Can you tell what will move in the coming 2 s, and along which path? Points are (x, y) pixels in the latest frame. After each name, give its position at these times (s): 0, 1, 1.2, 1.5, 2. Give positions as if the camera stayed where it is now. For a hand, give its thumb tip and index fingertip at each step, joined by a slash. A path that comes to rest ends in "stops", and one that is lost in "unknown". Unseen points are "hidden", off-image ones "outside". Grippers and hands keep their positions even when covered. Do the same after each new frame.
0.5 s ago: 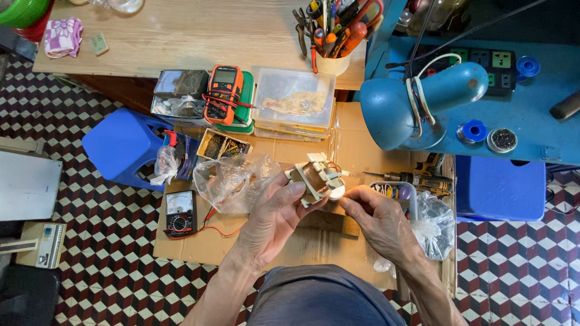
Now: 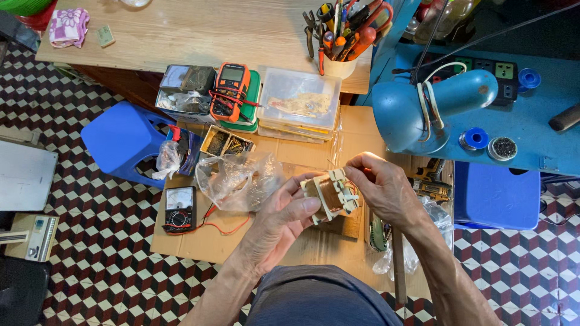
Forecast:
copper wire coil on white bobbin: (329, 195) (332, 216) (332, 222) (334, 226) (329, 219)
left hand: (313, 203)/(321, 176) (318, 233)/(321, 190) (321, 243)/(324, 199) (324, 250)/(324, 203) (323, 241)/(319, 197)
right hand: (347, 170)/(348, 171) (345, 162)/(351, 165) (340, 162)/(347, 162) (334, 169)/(340, 168) (333, 185)/(339, 183)

